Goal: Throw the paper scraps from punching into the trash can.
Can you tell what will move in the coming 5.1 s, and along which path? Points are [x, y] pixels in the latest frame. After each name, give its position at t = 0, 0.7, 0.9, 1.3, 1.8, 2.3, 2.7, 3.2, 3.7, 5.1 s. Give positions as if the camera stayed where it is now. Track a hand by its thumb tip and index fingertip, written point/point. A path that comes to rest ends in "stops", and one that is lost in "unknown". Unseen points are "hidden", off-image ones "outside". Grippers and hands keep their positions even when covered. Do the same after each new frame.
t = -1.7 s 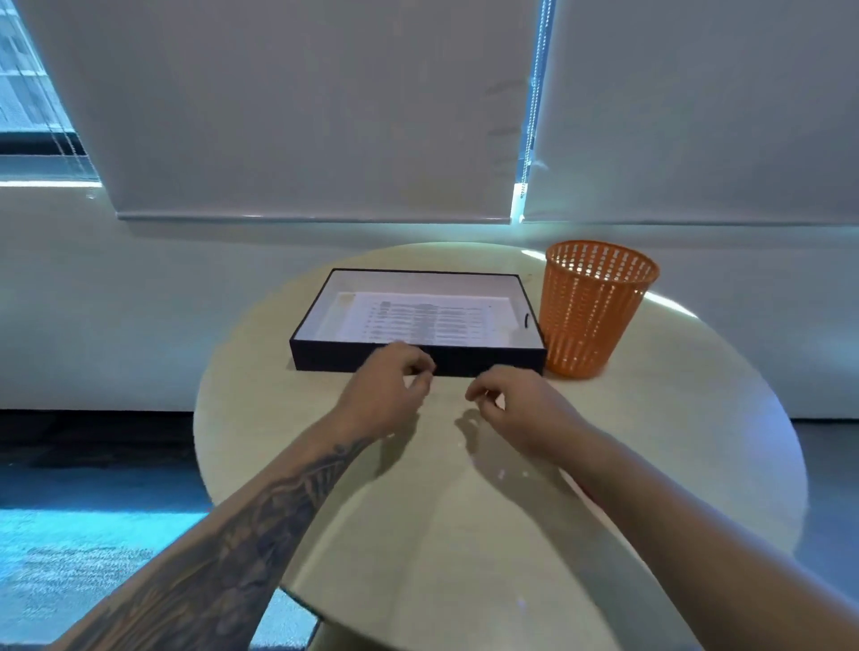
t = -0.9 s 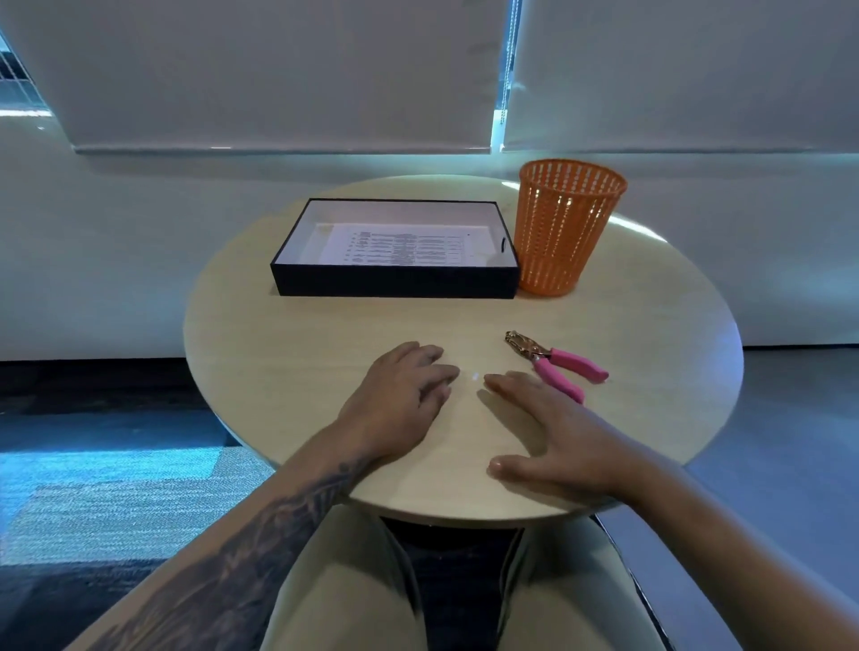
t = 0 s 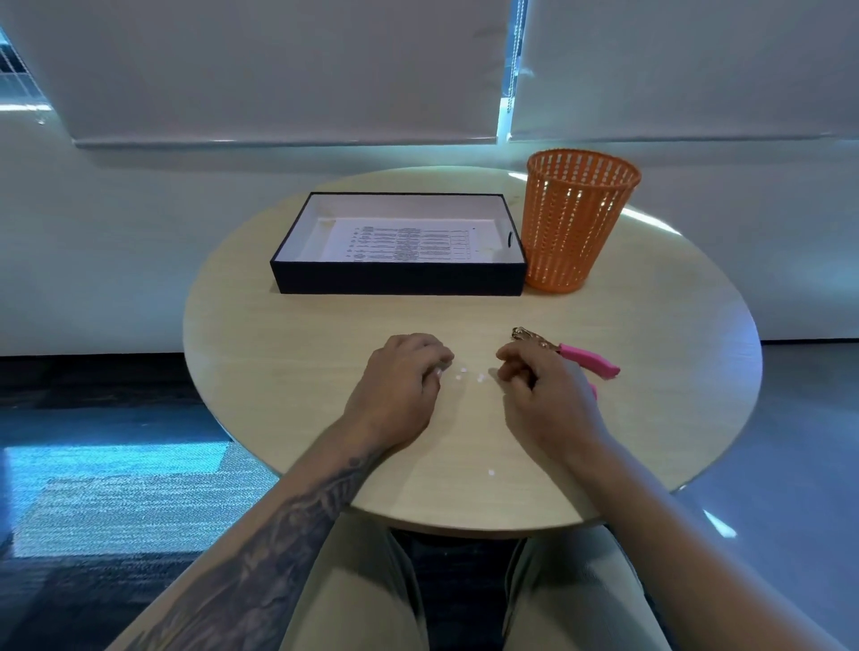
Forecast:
right hand: [515, 373]/[496, 355] [487, 462]/[476, 376] [484, 461]/[473, 376] [461, 374]/[476, 334] [489, 360]/[474, 342] [470, 367]/[450, 370] [469, 368]/[460, 368] [488, 370]/[474, 361] [491, 379]/[474, 377] [464, 376]/[468, 380]

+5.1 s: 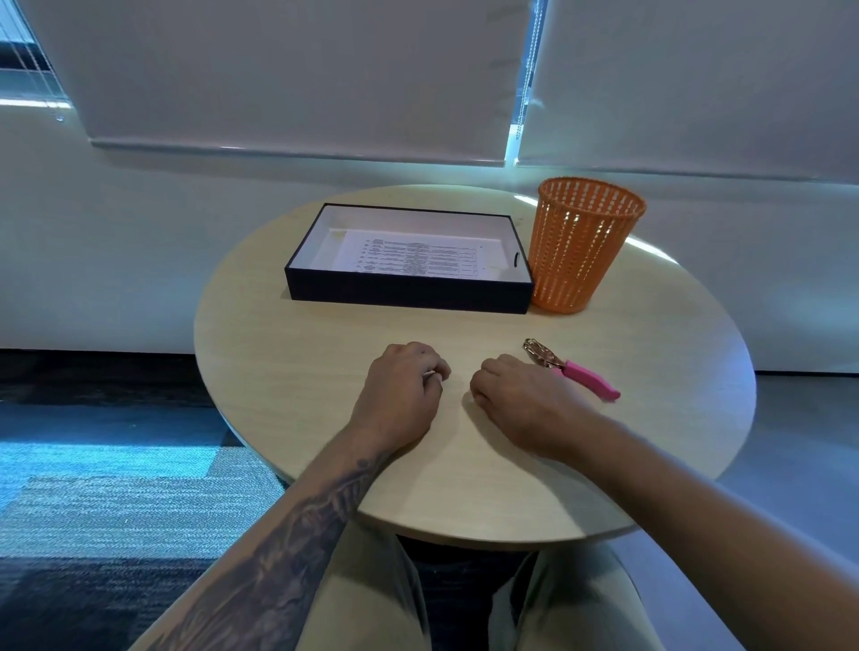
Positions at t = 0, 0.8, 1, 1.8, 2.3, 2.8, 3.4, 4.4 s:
left hand: [433, 374]/[447, 376] [522, 220]/[527, 210] [557, 199]/[557, 178] [557, 197]/[562, 189] [540, 210]/[548, 190] [459, 353]/[467, 349] stops
right hand: [473, 390]/[476, 394] [562, 211]/[563, 219] [584, 175]/[586, 182] [589, 191]/[588, 193] [586, 179]/[580, 170] [496, 378]/[472, 377] [497, 396]/[490, 404] [481, 397]/[472, 393]

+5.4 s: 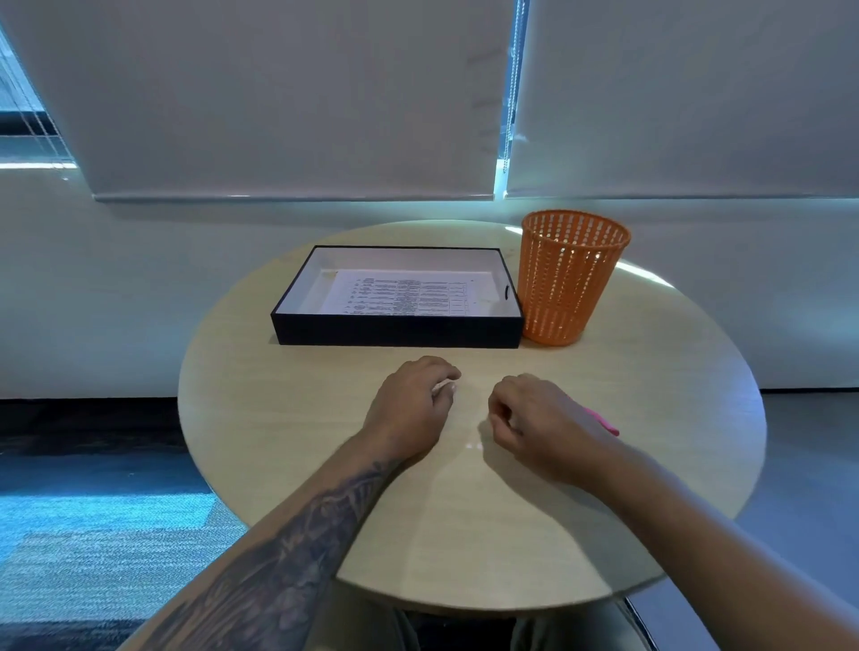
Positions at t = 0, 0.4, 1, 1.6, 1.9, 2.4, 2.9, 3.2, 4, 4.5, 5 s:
left hand: [450, 383]/[458, 375] [497, 285]/[502, 277] [548, 231]/[551, 234] [554, 229]/[551, 233] [538, 256]/[541, 227] [453, 386]/[462, 381] [450, 389]/[459, 383] [450, 389]/[458, 385] [476, 437]/[484, 442] [485, 446]/[487, 455] [466, 434]/[483, 441]
right hand: [491, 414]/[496, 422] [533, 293]/[540, 299] [579, 224]/[578, 232] [576, 230]/[578, 227] [564, 228]/[563, 223] [482, 404]/[466, 398] [485, 447]/[461, 450] [487, 451]/[461, 445] [513, 431]/[496, 417] [512, 430]/[500, 417] [517, 430]/[504, 412]

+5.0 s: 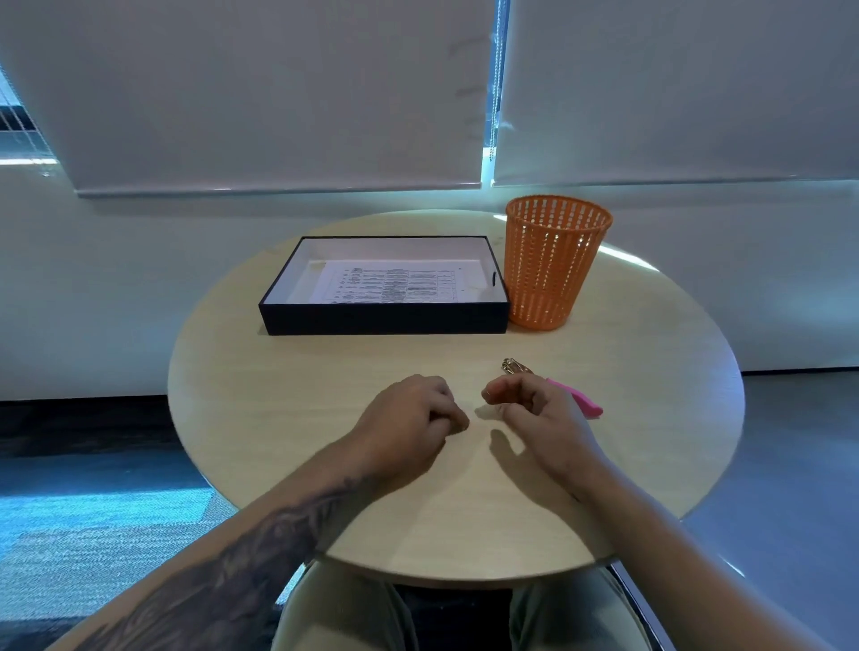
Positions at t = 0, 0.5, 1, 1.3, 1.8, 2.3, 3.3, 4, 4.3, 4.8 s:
pink-handled hole punch: [556, 385] [556, 385] [556, 385] [556, 385] [556, 385] [556, 385] [539, 385] [561, 375] [585, 380] [585, 380]
white paper dot: hidden [462, 367] [502, 227] hidden hidden hidden hidden hidden hidden hidden
left hand: [452, 415]/[469, 421] [458, 387]/[465, 374] [505, 226]/[503, 233] [537, 178]/[534, 182] [549, 209]/[544, 213] [550, 208]/[542, 212] [475, 334]/[476, 328] [461, 377]/[470, 372] [454, 375]/[467, 371] [441, 398]/[464, 400]
right hand: [501, 410]/[488, 393] [509, 399]/[494, 382] [556, 232]/[554, 232] [570, 186]/[571, 189] [561, 212]/[557, 217] [561, 212]/[554, 211] [519, 397]/[532, 361] [550, 378]/[550, 361] [530, 372]/[517, 368] [492, 418]/[473, 410]

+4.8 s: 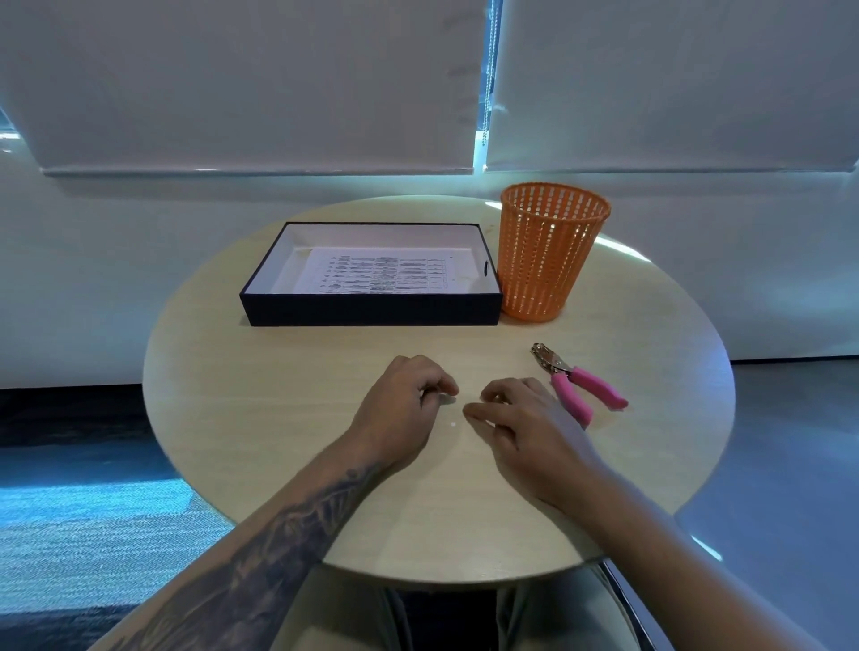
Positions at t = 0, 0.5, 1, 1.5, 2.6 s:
white paper dot: [452, 424] [450, 408] [447, 391] [444, 374] hidden
left hand: [431, 392]/[454, 395] [449, 422]/[461, 426] [442, 430]/[449, 433] [438, 395]/[448, 382] [544, 184]/[536, 187]
right hand: [483, 413]/[464, 405] [476, 420]/[459, 403] [478, 426]/[458, 407] [502, 397]/[492, 376] [565, 190]/[564, 192]

